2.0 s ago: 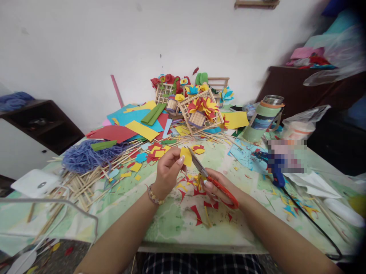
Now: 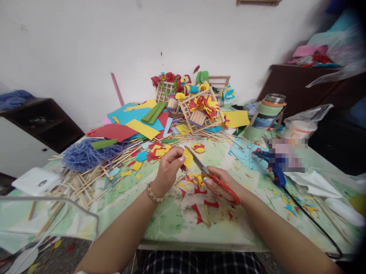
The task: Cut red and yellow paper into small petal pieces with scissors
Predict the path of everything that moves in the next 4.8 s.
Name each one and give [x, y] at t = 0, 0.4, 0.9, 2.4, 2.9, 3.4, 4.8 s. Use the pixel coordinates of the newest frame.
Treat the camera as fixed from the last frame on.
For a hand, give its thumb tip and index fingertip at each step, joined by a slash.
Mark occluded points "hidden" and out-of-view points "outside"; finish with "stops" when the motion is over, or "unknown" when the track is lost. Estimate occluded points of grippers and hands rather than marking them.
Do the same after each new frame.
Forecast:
red and yellow handled scissors: [208, 174] [208, 173] [224, 162] [210, 174] [211, 174] [211, 174] [237, 155]
small yellow paper piece: [188, 158] [188, 158] [201, 160] [185, 152] [188, 153] [189, 153] [201, 151]
left hand: [188, 156]/[184, 162] [187, 156]/[184, 161] [204, 162]/[197, 168] [192, 153]/[188, 159] [195, 156]/[189, 162] [195, 156]/[190, 161] [194, 151]/[196, 148]
right hand: [201, 181]/[207, 183] [201, 181]/[208, 182] [212, 165]/[212, 171] [208, 183]/[204, 183] [208, 181]/[207, 183] [209, 180]/[208, 184] [234, 149]/[224, 160]

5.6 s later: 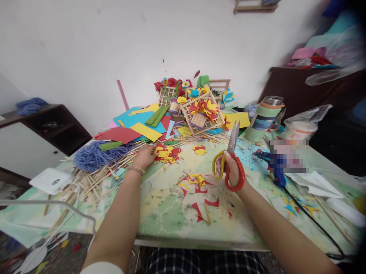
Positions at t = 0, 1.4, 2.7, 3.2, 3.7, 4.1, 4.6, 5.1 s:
red and yellow handled scissors: [230, 156] [224, 160] [205, 175] stops
small red paper piece: hidden [204, 163] [185, 147] [187, 148] stops
left hand: [158, 154]/[158, 151] [207, 163]/[198, 162] [190, 149]/[188, 158] [193, 150]/[187, 162] [194, 150]/[186, 162] stops
right hand: [225, 152]/[219, 164] [207, 163]/[213, 163] [200, 181]/[201, 183] stops

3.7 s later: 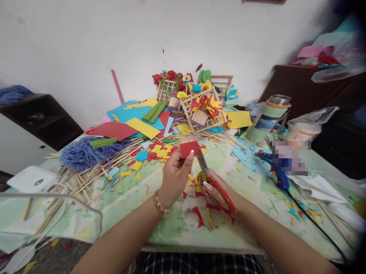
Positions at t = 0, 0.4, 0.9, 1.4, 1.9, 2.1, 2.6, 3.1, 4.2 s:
small red paper piece: [189, 149] [191, 150] [191, 150] [192, 150] [194, 152] [194, 152] [195, 152] stops
left hand: [199, 151]/[188, 164] [200, 153]/[191, 163] [202, 153]/[192, 163] [201, 154]/[191, 164] [202, 156]/[195, 165] [201, 156]/[193, 167] [201, 158]/[194, 167] [200, 157]/[189, 169] [202, 161]/[191, 170]

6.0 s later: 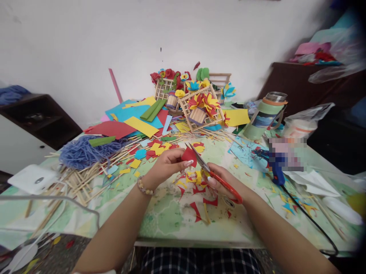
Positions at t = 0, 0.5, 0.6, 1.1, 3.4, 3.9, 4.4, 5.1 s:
red and yellow handled scissors: [209, 171] [208, 171] [208, 171] [208, 171] hidden [229, 161] [222, 164] [210, 169]
small red paper piece: [189, 157] [188, 158] [188, 158] [186, 158] [205, 162] [205, 167] [185, 142] [187, 145]
left hand: [196, 162]/[186, 168] [195, 163]/[188, 166] [194, 163]/[187, 166] [192, 163]/[182, 168] [207, 165]/[199, 169] [208, 167]/[201, 172] [189, 147]/[184, 153] [190, 149]/[184, 156]

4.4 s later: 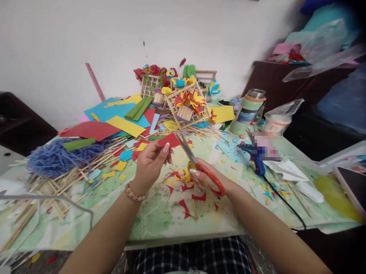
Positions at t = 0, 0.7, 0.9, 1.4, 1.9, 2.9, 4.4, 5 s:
red and yellow handled scissors: [207, 160] [196, 166] stops
small red paper piece: [169, 141] [172, 143] [173, 143] [172, 143] [172, 143] [176, 146] [174, 150] [174, 153]
left hand: [173, 145]/[169, 152] [175, 147]/[170, 155] [175, 147]/[170, 154] [175, 146]/[169, 154] [175, 147]/[168, 155] [179, 149]/[173, 156] [177, 154]/[169, 161] [177, 154]/[171, 162]

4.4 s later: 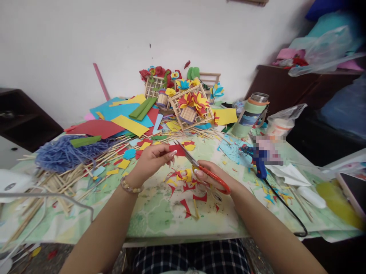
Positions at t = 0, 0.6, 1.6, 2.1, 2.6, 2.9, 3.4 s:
red and yellow handled scissors: [198, 167] [198, 168] [198, 169] [198, 170] [200, 166] [201, 158] [193, 159]
small red paper piece: [177, 150] [178, 153] [176, 159] [174, 160] [176, 161] [192, 183] [188, 186]
left hand: [180, 154]/[172, 160] [180, 154]/[174, 162] [179, 159]/[170, 167] [176, 161]/[169, 165] [178, 162]/[170, 167] [192, 182]/[186, 189] [189, 186]/[181, 191]
right hand: [193, 172]/[200, 176] [192, 175]/[199, 176] [191, 179]/[202, 178] [191, 181]/[203, 178] [191, 176]/[203, 173] [190, 173]/[197, 166] [183, 174]/[193, 165]

